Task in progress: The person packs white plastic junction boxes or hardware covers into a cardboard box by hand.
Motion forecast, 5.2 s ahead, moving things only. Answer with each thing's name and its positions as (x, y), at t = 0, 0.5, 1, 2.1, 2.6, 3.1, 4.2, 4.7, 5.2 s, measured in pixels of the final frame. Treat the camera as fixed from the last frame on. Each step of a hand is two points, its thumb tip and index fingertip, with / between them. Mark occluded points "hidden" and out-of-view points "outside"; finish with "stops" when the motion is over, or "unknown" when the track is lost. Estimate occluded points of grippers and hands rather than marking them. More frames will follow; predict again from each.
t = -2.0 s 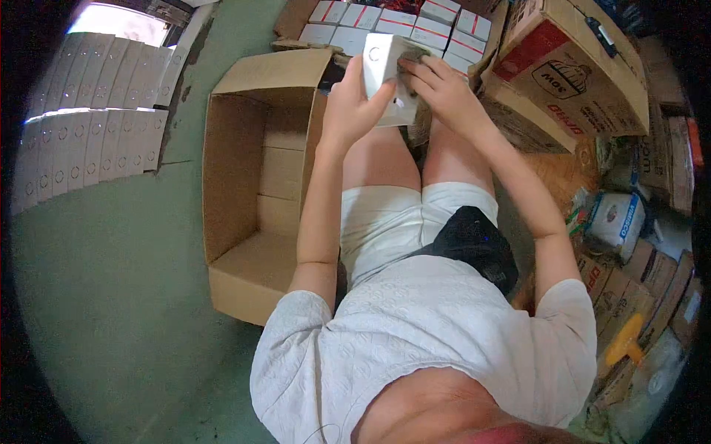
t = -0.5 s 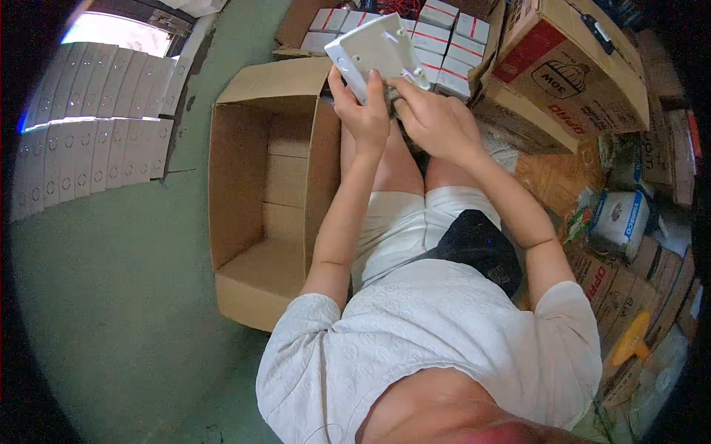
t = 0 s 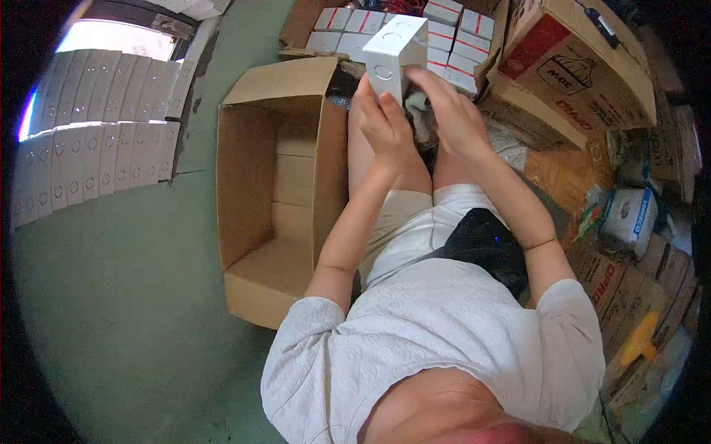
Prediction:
white plastic junction box: (396, 55) (398, 60) (409, 60) (406, 90) (394, 84) (390, 86) (306, 137) (322, 130) (464, 20)
grey-green cleaning cloth: (419, 111) (418, 106) (414, 102) (429, 63) (416, 83) (438, 93) (595, 23) stops
left hand: (390, 93)/(364, 73) (371, 62)/(379, 57) (405, 77)/(397, 62) (395, 91)/(390, 76) (391, 86)/(385, 73) (375, 88)/(369, 73) (312, 139)/(294, 129) (337, 142)/(333, 131) (312, 157)/(294, 146)
right hand: (415, 71)/(399, 70) (425, 106)/(397, 92) (417, 105)/(406, 81) (435, 78)/(441, 61) (433, 96)/(426, 75) (456, 99)/(435, 74) (448, 121)/(454, 95) (440, 112)/(444, 87) (404, 81)/(412, 82)

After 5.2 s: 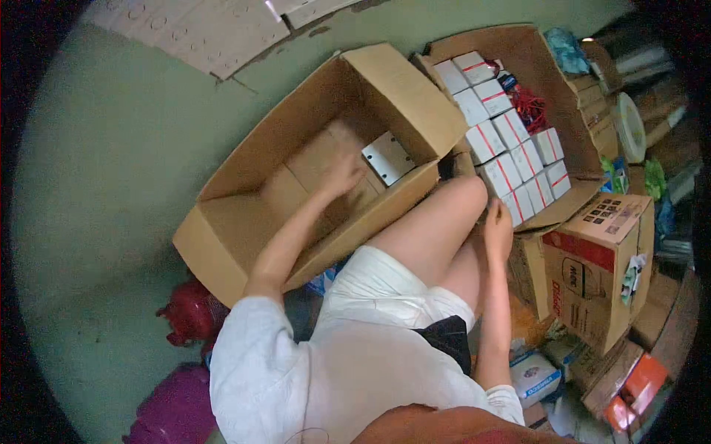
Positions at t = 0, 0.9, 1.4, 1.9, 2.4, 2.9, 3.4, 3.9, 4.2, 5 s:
large open plain cardboard box: (322, 172) (355, 175) (428, 198) (555, 155) (540, 128) (539, 150) (558, 144) (544, 134) (542, 132) (533, 130)
left hand: (362, 172)/(355, 146) (238, 251)/(234, 238) (224, 246)/(225, 210) (491, 37)/(486, 19) (522, 15)/(524, 5) (532, 41)/(529, 31) (546, 153)/(559, 136) (531, 147)/(534, 149) (533, 151)/(536, 149) (528, 145)/(531, 148)
right hand: (494, 202)/(495, 203) (479, 191)/(495, 172) (589, 221)/(599, 197) (614, 255)/(616, 247) (590, 222)/(588, 216) (586, 226)/(589, 220) (584, 218)/(592, 213) (578, 224)/(595, 216) (577, 225)/(591, 216) (572, 220)/(590, 216)

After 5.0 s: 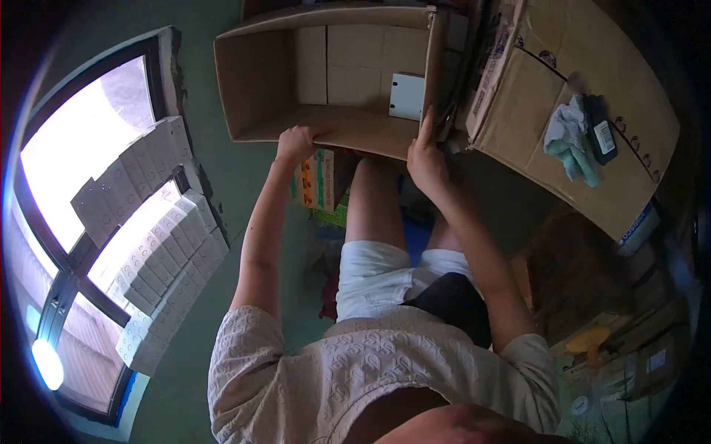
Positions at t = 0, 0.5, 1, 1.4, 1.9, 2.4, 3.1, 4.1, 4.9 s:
white plastic junction box: hidden hidden (108, 255) (100, 242) (208, 242) (389, 108) (397, 106) (387, 127) (387, 127)
white plastic junction box: hidden hidden hidden hidden hidden hidden hidden (103, 222) (136, 259)
left hand: (314, 146)/(326, 129) (315, 143)/(326, 129) (247, 198)/(233, 187) (100, 239)/(93, 240) (235, 222)/(209, 222) (402, 123)/(416, 115) (405, 114)/(389, 86) (187, 99)/(172, 94) (146, 239)/(123, 292)
right hand: (413, 140)/(435, 110) (414, 139)/(432, 106) (415, 115)/(442, 85) (414, 137)/(438, 109) (394, 169)/(425, 137) (406, 160)/(428, 129) (406, 168)/(433, 127) (412, 165)/(432, 127) (425, 172)/(444, 144)

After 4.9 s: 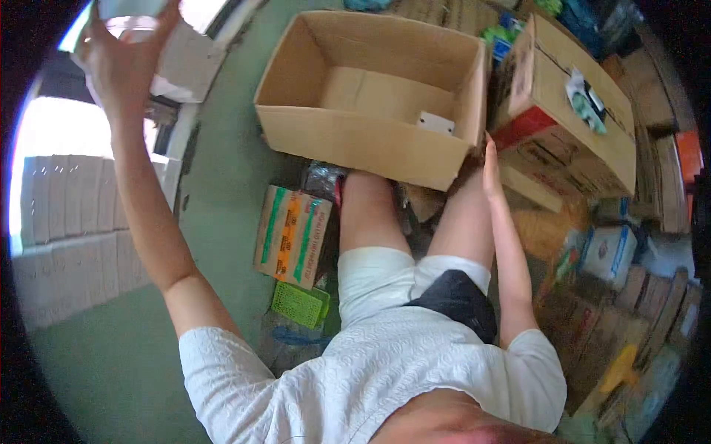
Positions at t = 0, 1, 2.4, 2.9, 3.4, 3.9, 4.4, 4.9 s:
white plastic junction box: (128, 22) (438, 128) (438, 121) stops
tall stack of white junction boxes: (172, 58) (172, 58) (172, 58) (172, 58) (172, 58) (145, 44) (142, 47) (141, 52)
right hand: (489, 143)/(494, 132) (481, 154)/(492, 158) (482, 154)/(491, 155) (483, 155)/(494, 157) (495, 110)/(510, 97) (128, 23)/(165, 28) (135, 12)/(151, 29) (132, 15)/(140, 36)

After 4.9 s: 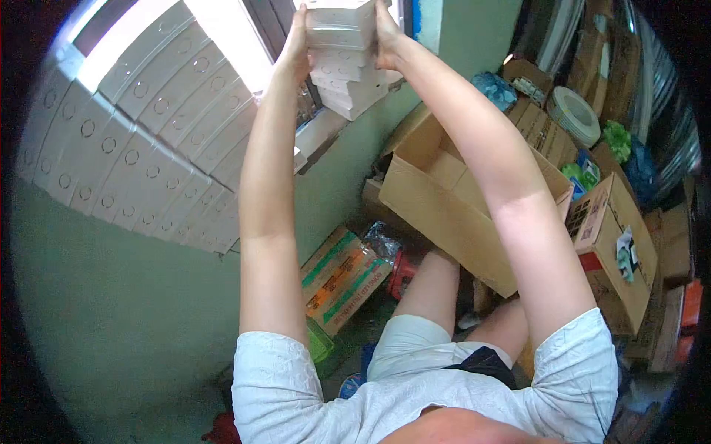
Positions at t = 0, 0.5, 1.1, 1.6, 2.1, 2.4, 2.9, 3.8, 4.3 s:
tall stack of white junction boxes: (341, 36) (405, 34) (534, 210) (524, 219) (543, 230) (529, 240) (535, 238) stops
left hand: (301, 7)/(321, 21) (372, 1)/(382, 12) (535, 201)/(533, 204) (523, 222)/(519, 226) (528, 238)/(519, 226) (536, 236)/(520, 227) (539, 208)/(543, 228) (538, 181)/(530, 203) (339, 89)/(336, 100)
right hand: outside/(351, 21) (487, 18)/(446, 19) (565, 213)/(543, 207) (545, 231)/(529, 231) (585, 215)/(572, 211) (532, 203)/(532, 218) (566, 219)/(571, 210) (560, 222)/(558, 221) (558, 222)/(560, 220)

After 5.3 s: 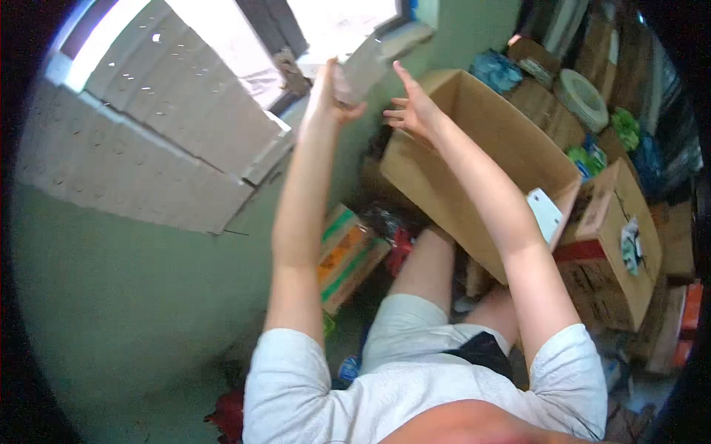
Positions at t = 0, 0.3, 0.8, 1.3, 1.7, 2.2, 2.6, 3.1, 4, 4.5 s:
stack of three white junction boxes: (358, 73) (342, 74) (354, 79) (437, 198) (438, 285) (443, 298) (446, 303) (441, 299) (506, 153) (480, 194)
left hand: (335, 56)/(339, 72) (341, 78)/(324, 91) (328, 47)/(334, 58) (431, 208)/(416, 174) (434, 314)/(413, 269) (433, 337)/(426, 282) (473, 339)/(475, 293) (429, 346)/(435, 283) (528, 117)/(513, 126) (497, 162)/(491, 178)
right hand: (395, 66)/(396, 80) (366, 52)/(350, 63) (382, 60)/(357, 64) (467, 195)/(452, 178) (440, 320)/(473, 265) (432, 344)/(475, 289) (436, 343)/(474, 287) (435, 338)/(482, 283) (529, 135)/(519, 138) (501, 172)/(498, 188)

